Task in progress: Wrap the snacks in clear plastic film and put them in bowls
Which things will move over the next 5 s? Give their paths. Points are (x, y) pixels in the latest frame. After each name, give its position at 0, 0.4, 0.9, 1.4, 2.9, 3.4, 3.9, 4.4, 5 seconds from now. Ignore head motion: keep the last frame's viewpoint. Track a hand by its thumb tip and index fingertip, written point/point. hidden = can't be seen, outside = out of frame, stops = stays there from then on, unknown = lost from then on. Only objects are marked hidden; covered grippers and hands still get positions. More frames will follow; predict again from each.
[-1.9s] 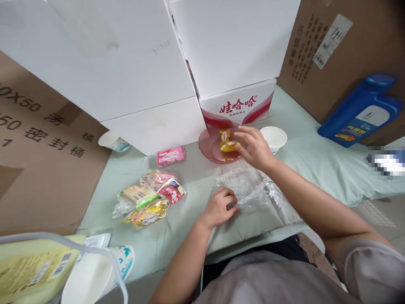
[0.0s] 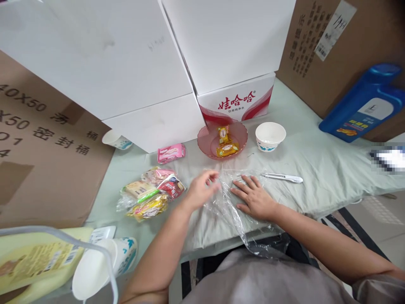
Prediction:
clear plastic film: (233, 207) (232, 205) (236, 201) (233, 191) (231, 189) (233, 190) (232, 190) (235, 189) (244, 188)
left hand: (217, 184)/(217, 177) (206, 215)/(204, 217) (206, 200)/(205, 209) (204, 194)/(198, 192) (198, 187)/(196, 183) (197, 190)/(200, 181) (197, 192)/(201, 189) (201, 192)/(207, 180) (238, 206)/(238, 186)
right hand: (236, 207)/(231, 190) (248, 194)/(245, 182) (270, 260)/(252, 228) (267, 203)/(265, 205) (263, 176)/(260, 172) (266, 178)/(262, 167) (267, 179)/(260, 167) (268, 181)/(260, 168) (277, 178)/(271, 166)

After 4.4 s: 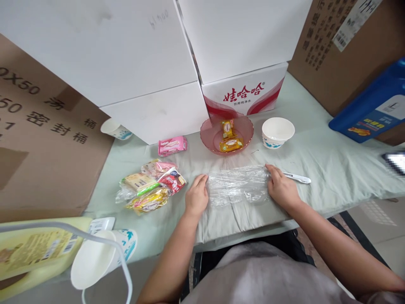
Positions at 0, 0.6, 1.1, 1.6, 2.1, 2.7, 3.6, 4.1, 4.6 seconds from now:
clear plastic film: (237, 186) (246, 185) (240, 189) (242, 190) (243, 188) (242, 186) (252, 216) (237, 184) (237, 186)
left hand: (202, 187)/(208, 175) (239, 203)/(241, 183) (231, 205)/(229, 182) (210, 214)/(215, 213) (205, 197)/(207, 194) (208, 183)/(207, 182) (262, 244)/(262, 210) (248, 219)/(249, 202) (247, 217)/(251, 205)
right hand: (272, 179)/(265, 165) (281, 176)/(275, 164) (254, 209)/(248, 186) (279, 209)/(274, 199) (283, 193)/(278, 193) (273, 178)/(274, 178) (269, 231)/(260, 230) (240, 183)/(236, 177) (240, 183)/(241, 172)

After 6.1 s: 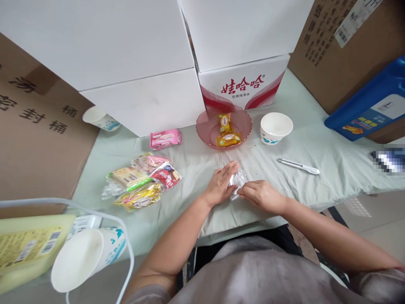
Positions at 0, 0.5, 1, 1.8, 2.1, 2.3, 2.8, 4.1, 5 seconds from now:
clear plastic film: (238, 182) (235, 180) (238, 178) hidden hidden hidden hidden (276, 133) (276, 133)
red snack packet: (167, 176) (167, 176) (167, 176) (167, 176) (167, 176) (167, 176) hidden (239, 182) (238, 181)
clear plastic film: hidden hidden hidden hidden hidden hidden hidden (242, 184) (233, 182)
white utility knife: (299, 166) (299, 166) (299, 166) (299, 166) (299, 166) (299, 166) (296, 166) (258, 185) (297, 173)
left hand: (237, 184)/(239, 164) (228, 177)/(234, 167) (231, 179)/(230, 174) (227, 174)/(229, 171) (228, 174)/(229, 171) (225, 173)/(228, 170) (204, 175)/(199, 167) (239, 186)/(233, 170) (222, 179)/(221, 168)
right hand: (241, 195)/(239, 194) (234, 173)/(237, 172) (241, 171)/(240, 168) (261, 126)/(265, 127) (265, 124)/(270, 126) (276, 132)/(277, 132) (296, 176)/(296, 175) (261, 188)/(253, 184) (253, 189)/(246, 177)

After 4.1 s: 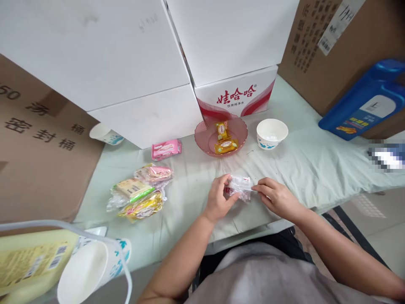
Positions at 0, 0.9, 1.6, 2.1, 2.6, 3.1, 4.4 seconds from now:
red snack packet: (238, 187) (237, 187) (244, 185) (244, 175) (250, 122) (237, 129) (237, 129)
clear plastic film: (241, 189) (232, 188) (238, 199) (235, 193) (249, 190) (236, 195) (237, 201)
white utility knife: (256, 189) (294, 176) stops
left hand: (238, 192)/(232, 176) (221, 185)/(220, 175) (233, 196)/(237, 181) (235, 202)/(231, 173) (236, 207)/(233, 179) (221, 183)/(217, 174) (212, 233)/(215, 237)
right hand: (260, 192)/(252, 189) (252, 194)/(244, 182) (255, 193)/(255, 189) (245, 184)/(240, 170) (248, 129)/(253, 119) (231, 190)/(228, 188) (276, 211)/(269, 210)

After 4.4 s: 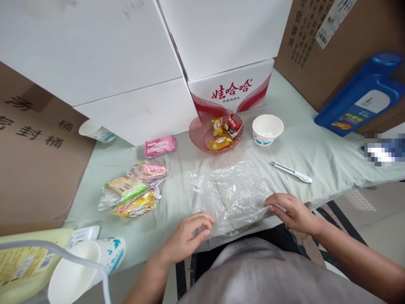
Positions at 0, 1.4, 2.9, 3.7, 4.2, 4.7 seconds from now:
clear plastic film: (232, 198) (226, 186) (231, 187) (235, 187) (229, 188) (230, 189)
left hand: (207, 230)/(210, 233) (191, 185)/(188, 180) (195, 184)/(198, 171) (233, 203)/(232, 181) (215, 205)/(210, 183) (193, 213)/(200, 213)
right hand: (271, 207)/(264, 206) (255, 171)/(255, 165) (266, 182)/(259, 171) (271, 182)/(267, 171) (248, 192)/(244, 174) (266, 206)/(262, 201)

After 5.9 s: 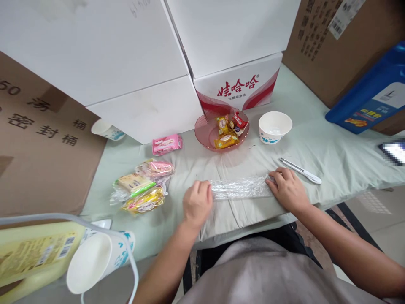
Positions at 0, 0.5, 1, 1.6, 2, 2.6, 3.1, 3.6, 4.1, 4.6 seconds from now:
clear plastic film: (239, 187) (241, 200) (246, 193) (242, 186) (242, 187) (241, 190) (241, 188) (241, 188) (239, 182) (241, 180)
left hand: (210, 186)/(210, 185) (254, 217)/(250, 194) (253, 215)/(258, 212) (249, 202)/(244, 188) (248, 207)/(242, 187) (235, 184)/(236, 185) (235, 184)/(239, 181) (232, 188)/(243, 177) (227, 184)/(235, 166) (237, 187)/(239, 183)
right hand: (268, 179)/(270, 174) (271, 197)/(271, 195) (257, 228)/(250, 200) (248, 181)/(246, 170) (246, 180)/(244, 170) (250, 182)/(247, 171) (246, 211)/(242, 204) (246, 210)/(241, 211) (241, 173)/(243, 175) (245, 169)/(247, 170)

